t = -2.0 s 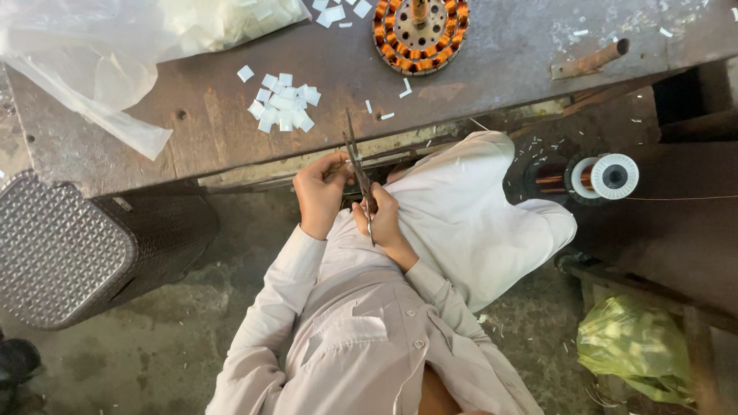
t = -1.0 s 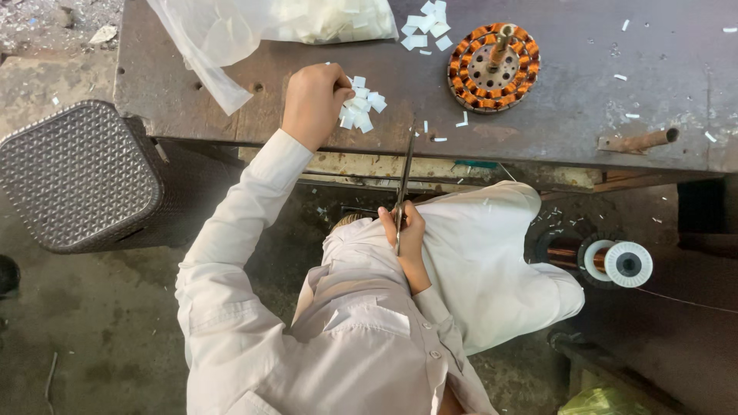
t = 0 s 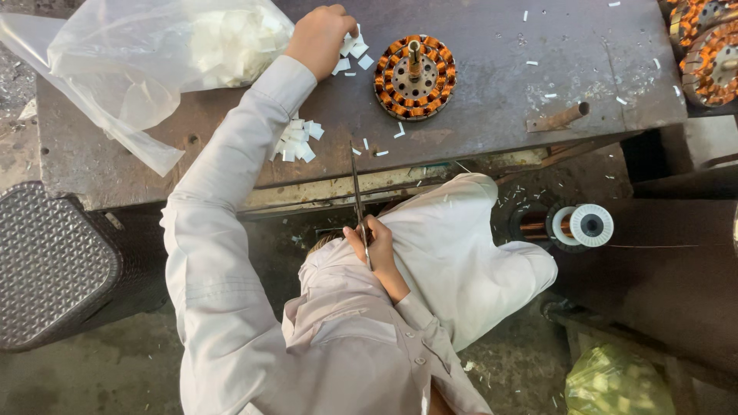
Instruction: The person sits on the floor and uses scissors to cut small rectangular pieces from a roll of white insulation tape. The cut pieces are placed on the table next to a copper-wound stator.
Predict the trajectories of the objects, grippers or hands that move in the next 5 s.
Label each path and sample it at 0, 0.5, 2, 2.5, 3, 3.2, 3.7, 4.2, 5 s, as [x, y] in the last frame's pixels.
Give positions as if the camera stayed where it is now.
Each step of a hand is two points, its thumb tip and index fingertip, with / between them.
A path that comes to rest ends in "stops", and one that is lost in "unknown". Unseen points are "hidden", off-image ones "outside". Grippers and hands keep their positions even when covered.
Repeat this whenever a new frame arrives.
metal scissors: [359, 207] [360, 207] [385, 201] [368, 212] [363, 217] [364, 217] [366, 211] [364, 213] [374, 213]
small white insulation piece: hidden hidden [362, 141] [360, 196] [360, 195] [360, 193] [361, 190] [359, 189] [356, 181]
left hand: [336, 41]/[349, 35] [339, 48]/[343, 39] [355, 148]/[353, 139] [356, 203]/[355, 197] [357, 199]/[357, 194] [358, 198]/[358, 190] [359, 197]/[360, 188] [358, 196]/[359, 187] [353, 191]/[349, 186]
right hand: [346, 228]/[362, 237] [347, 228]/[365, 237] [354, 228]/[367, 224] [342, 242]/[359, 220] [343, 243]/[361, 225] [349, 239]/[363, 235] [345, 242]/[359, 225] [352, 235]/[362, 230] [348, 243]/[360, 228]

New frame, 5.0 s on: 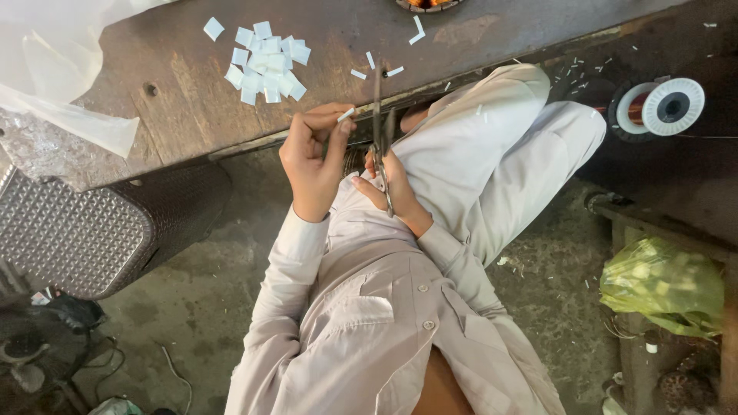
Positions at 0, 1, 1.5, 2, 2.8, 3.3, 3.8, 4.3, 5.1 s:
metal scissors: [381, 141] [386, 136] [386, 135] [385, 135] [386, 129] [384, 131] [373, 134] [372, 136] [365, 144]
small white insulation piece: [346, 114] [325, 72] [317, 50] [340, 79] stops
small white insulation piece: hidden hidden hidden hidden hidden hidden [348, 110] [333, 97] [354, 128]
left hand: [345, 126]/[338, 122] [336, 72]/[313, 68] [319, 56]/[317, 36] [331, 83]/[333, 70] [336, 106]/[332, 99] [322, 108]/[330, 99] [342, 112]/[342, 102] [332, 99]/[328, 90] [350, 133]/[346, 122]

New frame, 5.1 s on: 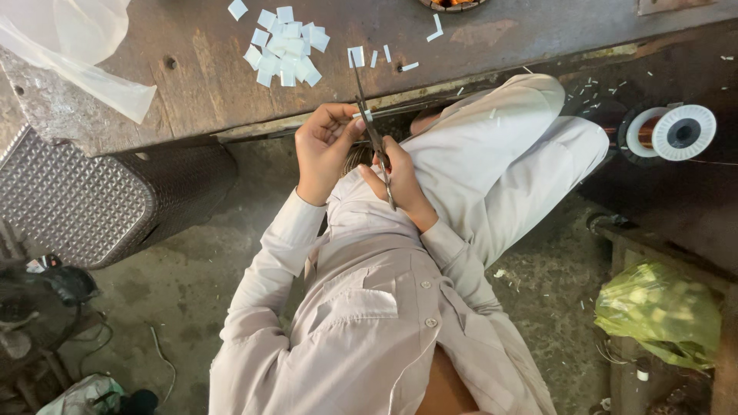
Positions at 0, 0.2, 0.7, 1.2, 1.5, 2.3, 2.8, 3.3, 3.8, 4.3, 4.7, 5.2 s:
metal scissors: [374, 136] [374, 135] [373, 135] [378, 131] [382, 129] [389, 129] [391, 129] [376, 131] [377, 130] [401, 126] [359, 140] [354, 154]
small white insulation piece: [356, 56] [356, 56] [356, 56] [356, 56] [356, 56] [356, 56] [361, 79] [364, 98] [361, 99] [350, 92] [328, 114] [323, 145]
small white insulation piece: [363, 116] [362, 115] [361, 117] [341, 99] hidden hidden [252, 4] stops
left hand: [359, 122]/[356, 111] [359, 121]/[355, 110] [359, 125]/[354, 115] [332, 103]/[332, 92] [279, 52]/[281, 41] [267, 53]/[279, 33] [357, 102]/[356, 87] [351, 104]/[351, 87] [355, 104]/[354, 88] [344, 100]/[342, 81] [320, 122]/[319, 100] [319, 147]/[318, 129]
right hand: [359, 169]/[377, 160] [365, 166]/[381, 165] [367, 164]/[383, 167] [364, 160]/[384, 166] [365, 160]/[384, 167] [368, 158]/[385, 168] [364, 162]/[383, 163] [360, 165]/[385, 166] [367, 161]/[391, 173] [372, 167]/[386, 168] [343, 181]/[372, 175] [334, 189]/[360, 195]

